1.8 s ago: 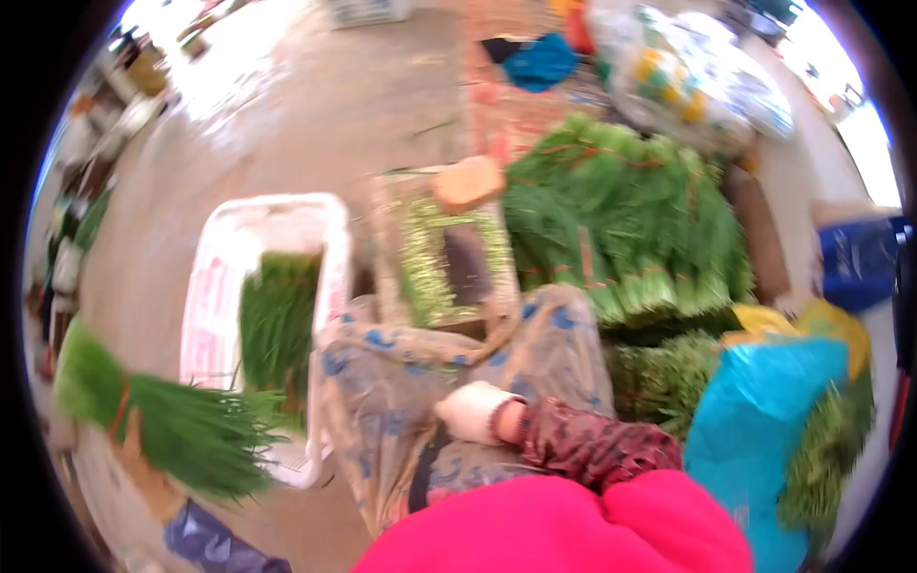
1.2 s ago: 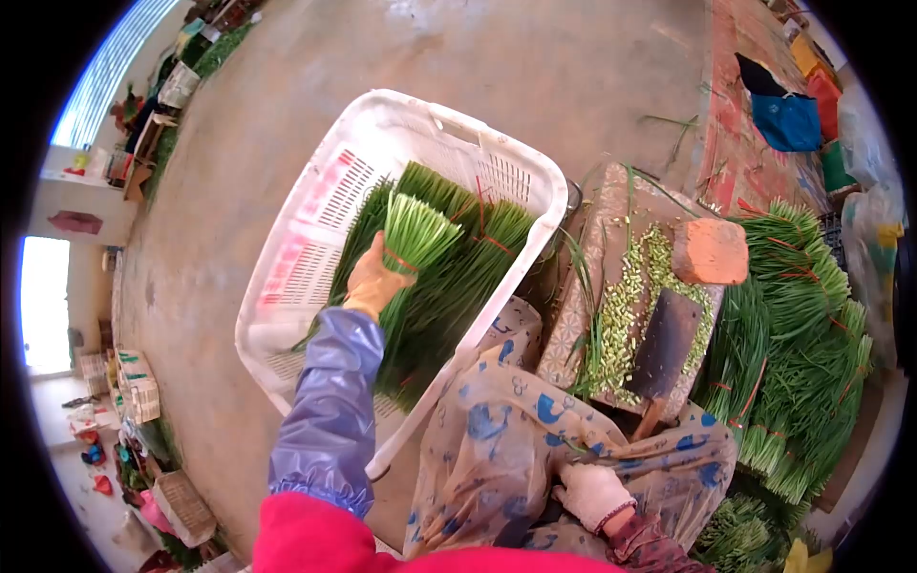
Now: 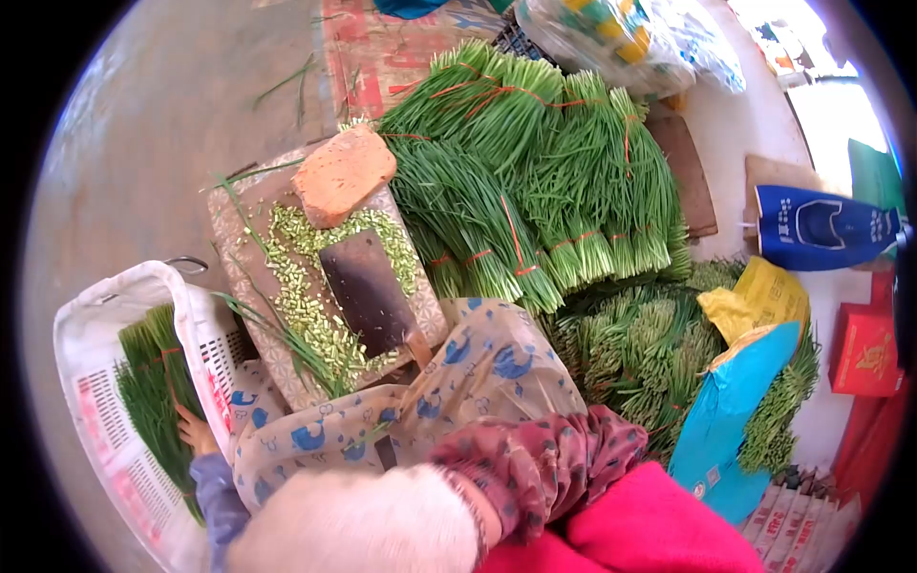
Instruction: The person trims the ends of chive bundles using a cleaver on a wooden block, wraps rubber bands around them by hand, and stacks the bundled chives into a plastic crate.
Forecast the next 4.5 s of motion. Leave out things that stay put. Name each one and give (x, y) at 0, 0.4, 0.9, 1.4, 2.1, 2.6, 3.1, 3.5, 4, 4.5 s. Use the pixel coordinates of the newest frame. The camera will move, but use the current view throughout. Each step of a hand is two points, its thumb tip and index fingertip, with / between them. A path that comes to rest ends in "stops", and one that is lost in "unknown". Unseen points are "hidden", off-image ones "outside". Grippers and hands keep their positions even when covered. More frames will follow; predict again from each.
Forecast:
chive bundle with red band: (160, 394) (170, 361) stops
chive bundle with long-tailed red band: (484, 226) (484, 226) (484, 226) (484, 226) (277, 328) (234, 395) (249, 365) (259, 374) (251, 371) (246, 373)
cleaver with wooden handle: (368, 295) (368, 295) (368, 295) (368, 295) (376, 296) (381, 297) (378, 294) (363, 299) (368, 275) (357, 294)
left hand: (215, 412)/(183, 402) (230, 479)/(193, 472) (284, 450)/(224, 433) (279, 450)/(236, 433) (375, 492)/(441, 491) (280, 428)/(216, 353) (303, 362)/(270, 293) (338, 323)/(325, 248) (346, 323)/(289, 255) (346, 325)/(293, 267)

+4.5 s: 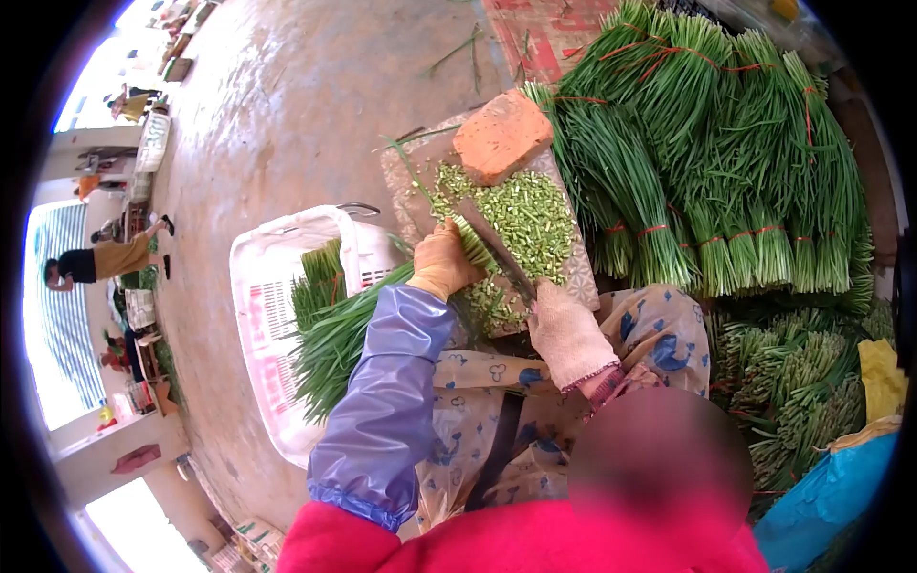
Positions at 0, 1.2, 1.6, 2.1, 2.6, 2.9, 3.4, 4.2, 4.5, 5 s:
chive bundle with long-tailed red band: (391, 301) (389, 303) (387, 316) (456, 464) (381, 511) (393, 474) (368, 484) (297, 531) (369, 494) (378, 480)
cleaver with wooden handle: (497, 251) (481, 228) (514, 244) (512, 247) stops
left hand: (484, 277)/(444, 218) (471, 294)/(447, 209) (450, 310)/(411, 235) (441, 441)/(411, 423) (329, 449)/(373, 409) (341, 433)/(358, 412) (349, 440)/(372, 408) (323, 520)/(297, 460) (387, 483)/(350, 438) (353, 449)/(343, 424)
right hand: (536, 310)/(541, 293) (520, 265)/(520, 264) (557, 296)/(566, 286) (506, 425)/(465, 405) (424, 524)/(412, 463) (435, 511)/(457, 497) (413, 510)/(423, 513) (360, 512)/(355, 483) (429, 471)/(425, 449) (488, 434)/(486, 413)

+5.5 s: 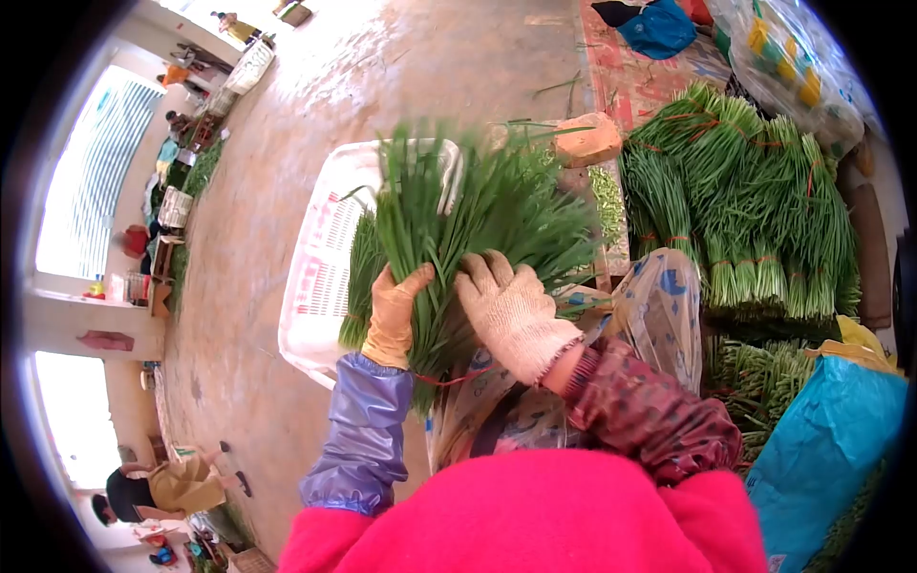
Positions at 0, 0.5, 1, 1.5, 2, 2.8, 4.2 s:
chive bundle with long-tailed red band: (458, 258) (452, 264) (456, 271) (482, 304) (473, 329) (459, 326) (481, 345)
left hand: (428, 267)/(427, 251) (408, 267)/(409, 251) (420, 268)/(417, 251) (482, 356)/(499, 307) (510, 374)/(536, 340) (529, 364)/(535, 327) (472, 370)/(459, 330)
right hand: (480, 307)/(470, 276) (490, 330)/(477, 310) (503, 333)/(487, 293) (587, 296)/(586, 274) (526, 313)/(514, 268) (428, 328)/(427, 327) (573, 287)/(575, 248)

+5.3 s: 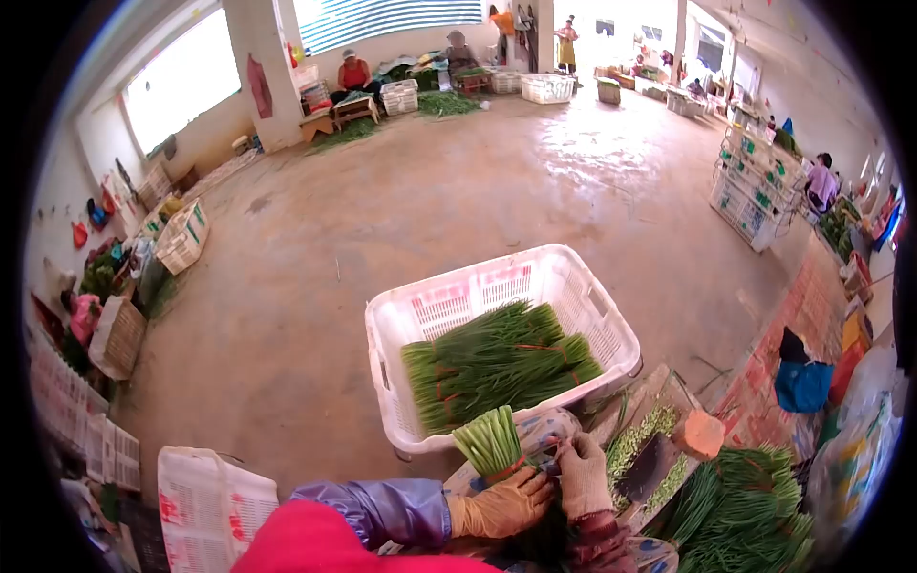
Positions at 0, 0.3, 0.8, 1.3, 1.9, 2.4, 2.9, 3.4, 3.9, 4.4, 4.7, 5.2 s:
chive bundle with long-tailed red band: (523, 494) (526, 491) (527, 489) (520, 483) (547, 479) (542, 462) (556, 472) stops
left hand: (535, 512)/(544, 496) (530, 517)/(546, 495) (534, 515)/(553, 493) (494, 486)/(506, 463) (521, 410)/(533, 409) (494, 401)/(508, 403) stops
right hand: (564, 447)/(560, 452) (550, 426)/(547, 429) (571, 517)/(592, 478) (537, 538)/(566, 499) (624, 484)/(638, 464) (641, 493)/(645, 490) (610, 539)/(617, 534) (597, 524)/(617, 512) (614, 542)/(620, 537) (594, 533)/(603, 526) (591, 528)/(600, 519) (631, 519)/(630, 512)

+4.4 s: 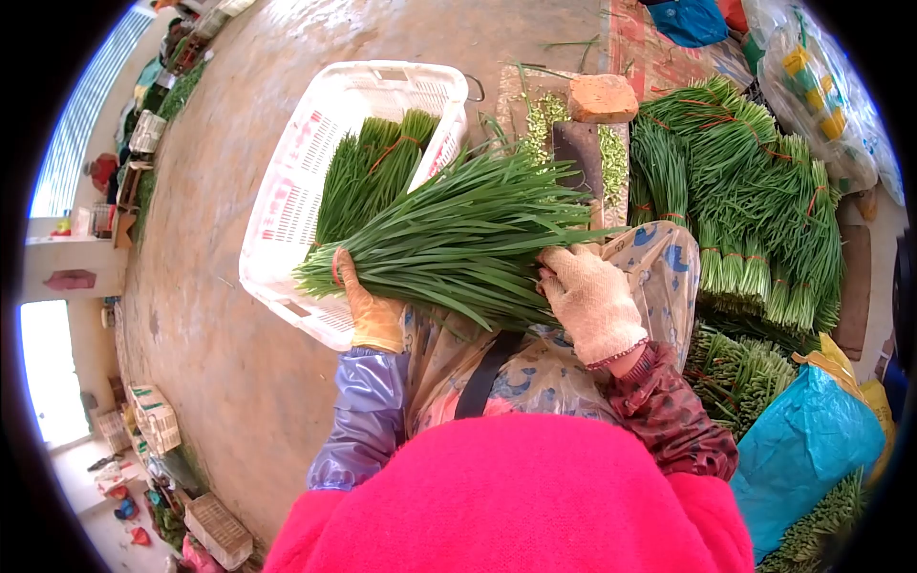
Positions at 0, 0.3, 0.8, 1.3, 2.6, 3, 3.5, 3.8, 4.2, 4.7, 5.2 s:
chive bundle with long-tailed red band: (447, 244) (445, 242) (442, 247) (408, 258) (396, 244) (526, 208) (453, 243) (423, 234) (417, 254) (364, 253) (315, 250)
left hand: (340, 249)/(365, 234) (340, 250)/(365, 235) (340, 249)/(366, 231) (329, 251)/(350, 228) (395, 240)/(378, 200) (477, 286)/(423, 168) (461, 285)/(479, 203) (427, 242)/(426, 182) (322, 245)/(342, 225) (287, 247)/(306, 223) (226, 285)/(242, 255)
right hand: (549, 278)/(552, 262) (541, 275)/(541, 257) (560, 234)/(554, 227) (507, 318)/(496, 287) (583, 232)/(562, 176) (498, 240)/(534, 165) (491, 227)/(494, 179) (515, 238)/(511, 217) (627, 203)/(635, 200) (494, 319)/(483, 272) (518, 272)/(515, 267)

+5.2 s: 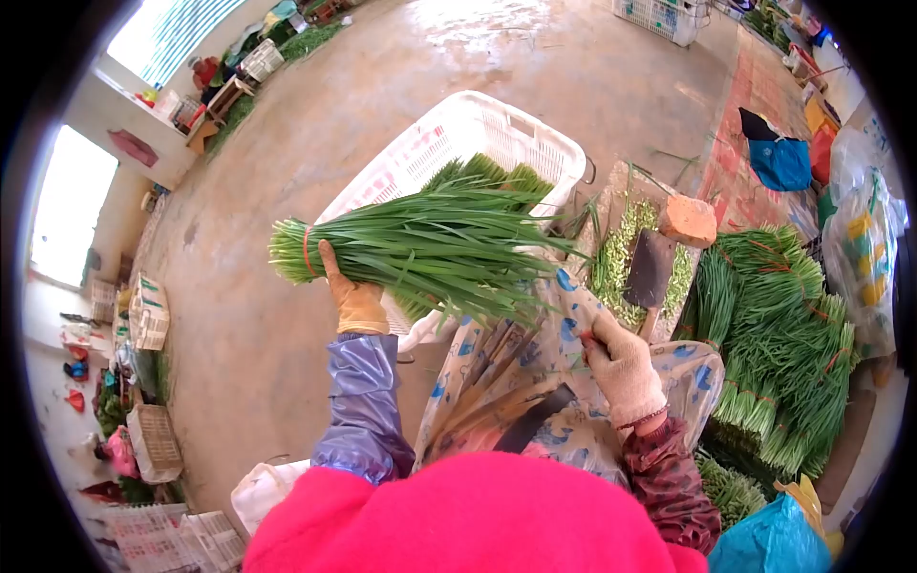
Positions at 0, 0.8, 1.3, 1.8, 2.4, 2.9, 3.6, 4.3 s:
chive bundle with long-tailed red band: (415, 251) (461, 251) (436, 244) (327, 212) (441, 200) (479, 197) (475, 196) (466, 163)
left hand: (321, 238)/(344, 220) (358, 237)/(385, 217) (347, 238)/(372, 212) (297, 185)/(296, 175) (449, 191)/(431, 166) (489, 196)/(476, 172) (484, 197)/(472, 169) (462, 191)/(466, 147)
right hand: (592, 343)/(590, 338) (587, 307)/(591, 308) (496, 350)/(478, 299) (588, 370)/(590, 359) (584, 343)/(584, 339) (582, 331)/(580, 334) (582, 325)/(584, 329) (502, 151)/(515, 153)

